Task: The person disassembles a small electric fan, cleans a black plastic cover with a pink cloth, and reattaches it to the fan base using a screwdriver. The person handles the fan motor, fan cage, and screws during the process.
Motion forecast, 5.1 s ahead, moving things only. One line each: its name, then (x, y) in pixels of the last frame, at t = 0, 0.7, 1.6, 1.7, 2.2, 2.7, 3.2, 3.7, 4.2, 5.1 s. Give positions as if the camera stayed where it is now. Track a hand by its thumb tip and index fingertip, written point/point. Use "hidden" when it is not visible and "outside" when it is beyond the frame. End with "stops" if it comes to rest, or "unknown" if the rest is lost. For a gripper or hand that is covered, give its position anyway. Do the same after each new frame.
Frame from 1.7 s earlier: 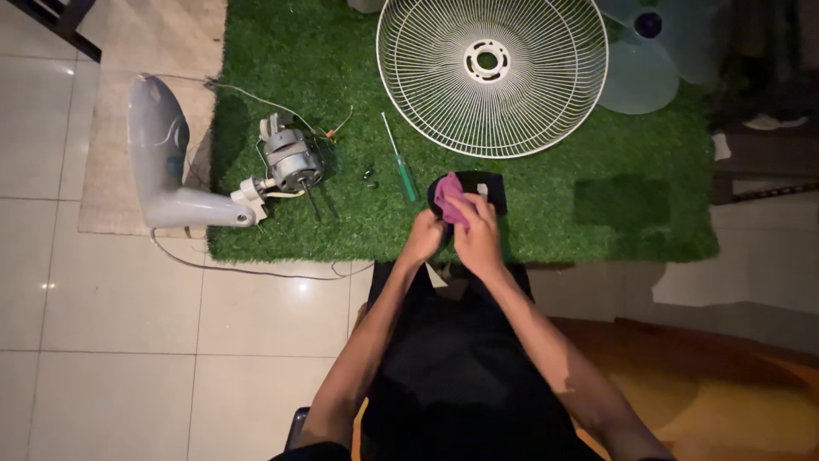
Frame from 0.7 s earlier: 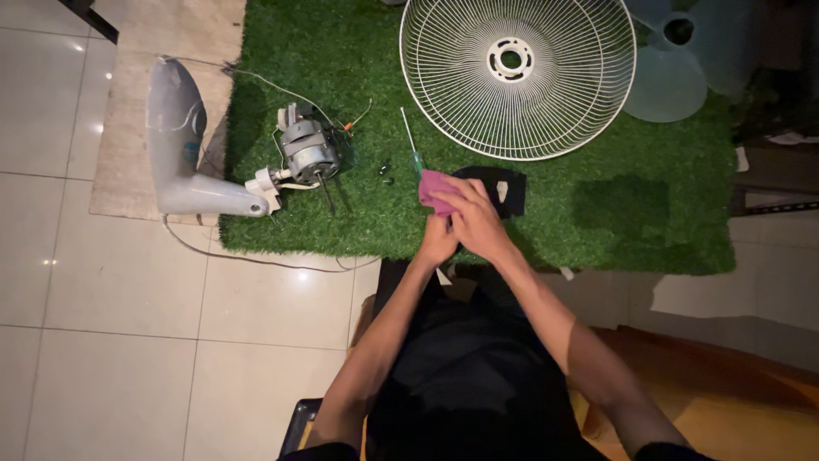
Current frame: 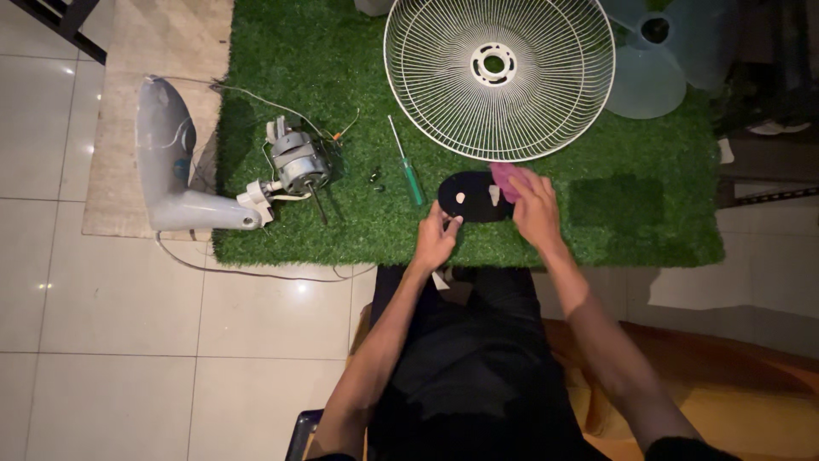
pink cloth: (507, 179) (450, 186) (512, 215) (527, 206) (465, 219) (542, 209) (562, 198) (563, 196) (532, 201) (532, 201)
black plastic cover: (477, 197) (483, 192) (476, 201) (475, 201) (478, 198) (471, 192) (462, 196) (456, 182) (457, 169) (326, 153)
left hand: (459, 217)/(450, 206) (447, 219)/(429, 177) (444, 206)/(448, 197) (443, 207)/(448, 197) (442, 207)/(448, 199) (437, 201)/(444, 197) (430, 209)/(436, 203) (423, 209)/(427, 193) (421, 212)/(421, 185) (160, 221)/(118, 221)
right hand: (523, 201)/(510, 177) (466, 209)/(453, 185) (536, 236)/(512, 220) (548, 231)/(528, 209) (486, 244)/(468, 222) (552, 208)/(551, 192) (572, 200)/(573, 186) (585, 185)/(595, 171) (501, 178)/(494, 173) (364, 153)/(361, 151)

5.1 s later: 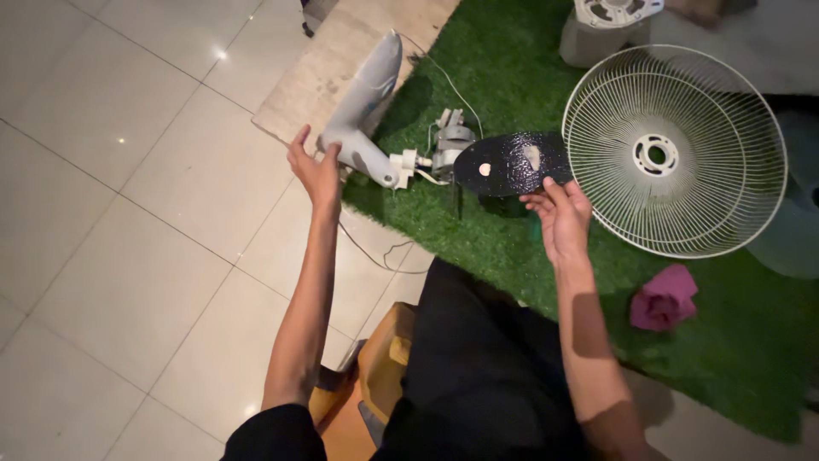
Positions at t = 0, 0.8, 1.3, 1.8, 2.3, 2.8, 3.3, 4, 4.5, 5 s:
black plastic cover: (513, 164) (497, 131) (563, 138) (665, 162) (681, 173) (689, 154) (582, 137) (570, 134) stops
white fan base with motor: (357, 113) (365, 114) (408, 92) (479, 114) (517, 123) (525, 123) (522, 123) stops
left hand: (337, 145)/(308, 128) (355, 137)/(344, 114) (388, 142)/(364, 85) (437, 157)/(442, 81) (472, 159)/(492, 74) (495, 167)/(502, 70) (519, 174)/(521, 51) (517, 169)/(525, 67) (512, 175)/(528, 70) (510, 180)/(529, 73)
right hand: (548, 181)/(543, 177) (531, 146)/(528, 147) (612, 146)/(603, 142) (726, 177)/(707, 151) (711, 182)/(720, 140) (743, 144)/(729, 139) (592, 100)/(593, 91) (572, 102)/(577, 89) (580, 98)/(579, 93) (577, 98)/(576, 97)

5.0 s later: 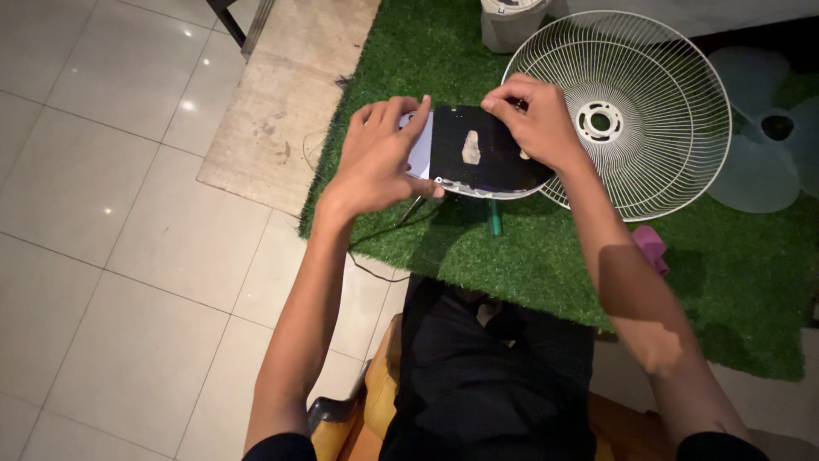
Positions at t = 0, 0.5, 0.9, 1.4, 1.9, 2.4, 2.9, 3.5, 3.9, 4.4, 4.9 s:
black plastic cover: (488, 150) (493, 152) (483, 152) (477, 153) (478, 154) (479, 153) (473, 152) (472, 151) (476, 152) (463, 157) (458, 157)
white fan base with motor: (433, 147) (432, 149) (428, 151) (425, 152) (425, 153) (426, 154) (427, 152) (424, 151) (428, 153) (420, 156) (414, 159)
left hand: (438, 205)/(426, 98) (441, 205)/(426, 98) (435, 200)/(422, 98) (433, 203)/(423, 97) (436, 193)/(420, 99) (438, 195)/(420, 99) (429, 158)/(418, 94) (434, 158)/(414, 97) (433, 161)/(414, 98) (421, 165)/(404, 105) (421, 164)/(397, 110)
right hand: (488, 106)/(488, 104) (496, 105)/(493, 104) (480, 110)/(484, 104) (473, 113)/(479, 107) (483, 120)/(487, 109) (491, 164)/(490, 118) (484, 161)/(483, 115) (489, 167)/(490, 117) (502, 169)/(510, 115) (506, 165)/(502, 130) (502, 167)/(501, 125)

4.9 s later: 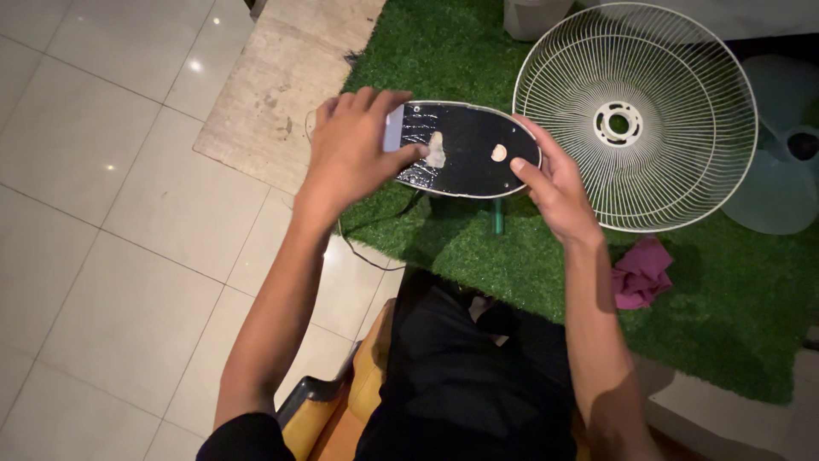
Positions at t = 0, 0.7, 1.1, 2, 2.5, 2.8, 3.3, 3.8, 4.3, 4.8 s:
black plastic cover: (466, 150) (464, 120) (468, 122) (472, 130) (473, 137) (464, 128) (465, 135) (467, 141) (466, 137) (459, 135)
white fan base with motor: (420, 147) (412, 123) (417, 124) (422, 129) (421, 135) (408, 131) (410, 135) (414, 141) (410, 136) (409, 135)
small screw: hidden hidden hidden hidden hidden (477, 191) (541, 149) (504, 110) (496, 109) (493, 107)
left hand: (427, 153)/(406, 93) (457, 129)/(451, 105) (464, 132)/(458, 104) (470, 142)/(464, 114) (478, 153)/(460, 124) (470, 135)/(448, 111) (478, 141)/(452, 121) (479, 143)/(464, 124) (479, 139)/(470, 122) (476, 136)/(467, 120)
right hand: (512, 164)/(515, 119) (510, 117)/(498, 95) (502, 155)/(491, 154) (465, 188)/(465, 171) (471, 190)/(472, 176) (482, 197)/(481, 186) (543, 161)/(547, 147) (514, 109)/(513, 96) (505, 125)/(501, 110) (500, 124)/(495, 108)

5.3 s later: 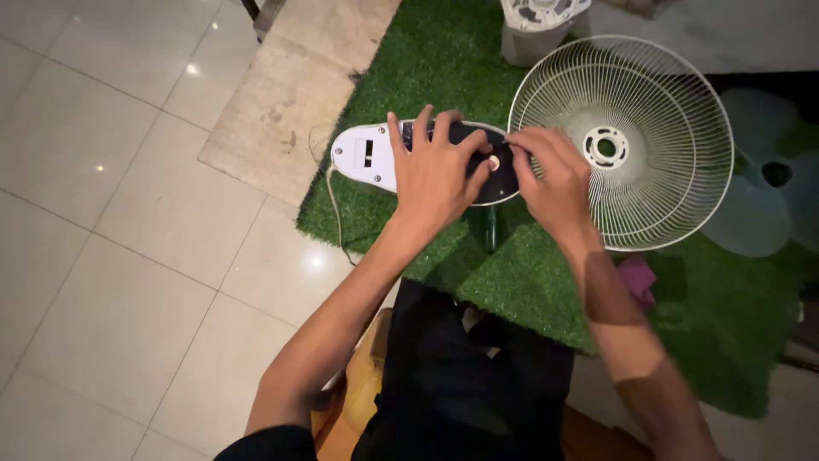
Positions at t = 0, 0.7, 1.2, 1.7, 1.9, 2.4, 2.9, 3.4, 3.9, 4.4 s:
black plastic cover: (476, 161) (477, 170) (481, 170) (480, 171) (479, 171) (479, 174) (479, 176) (487, 177) stops
left hand: (490, 167)/(483, 147) (489, 149)/(487, 122) (494, 134)/(493, 122) (495, 141)/(493, 132) (493, 145)/(491, 135) (494, 148)/(492, 136) (498, 149)/(493, 138) (505, 156)/(500, 143) (510, 155)/(503, 142) (503, 148)/(494, 136)
right hand: (515, 148)/(513, 136) (503, 147)/(504, 128) (503, 147)/(509, 117) (504, 144)/(510, 121) (503, 147)/(507, 122) (509, 143)/(504, 125) (507, 142)/(505, 124) (517, 148)/(509, 132) (542, 150)/(546, 134) (489, 236)/(507, 221)

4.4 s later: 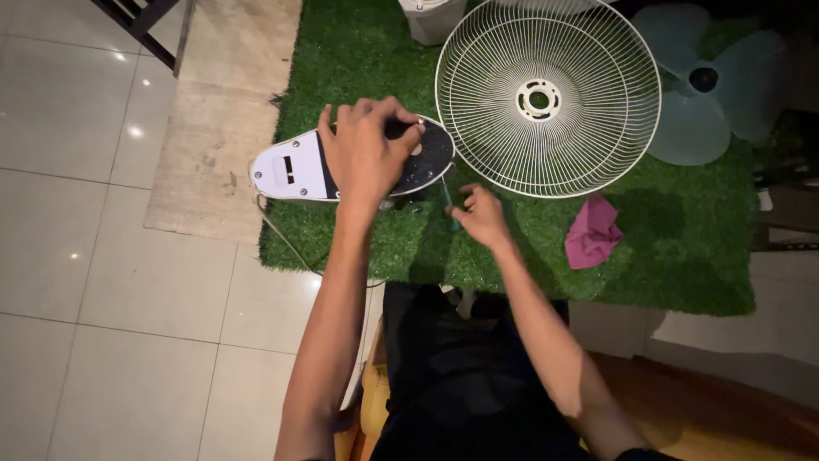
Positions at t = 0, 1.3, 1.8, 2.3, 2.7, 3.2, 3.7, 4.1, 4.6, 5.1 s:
green-handled screwdriver: (449, 202) (561, 63) (487, 81) (461, 80) (433, 77) (442, 83) (443, 76) (434, 72) (428, 61) (435, 60)
right hand: (451, 210)/(465, 190) (642, 14)/(629, 17) (532, 42)/(541, 36) (479, 54)/(501, 8) (460, 66)/(460, 13) (457, 66)/(474, 6) (463, 59)/(487, 12) (463, 60)/(473, 7) (444, 51)/outside (452, 55)/(463, 3)

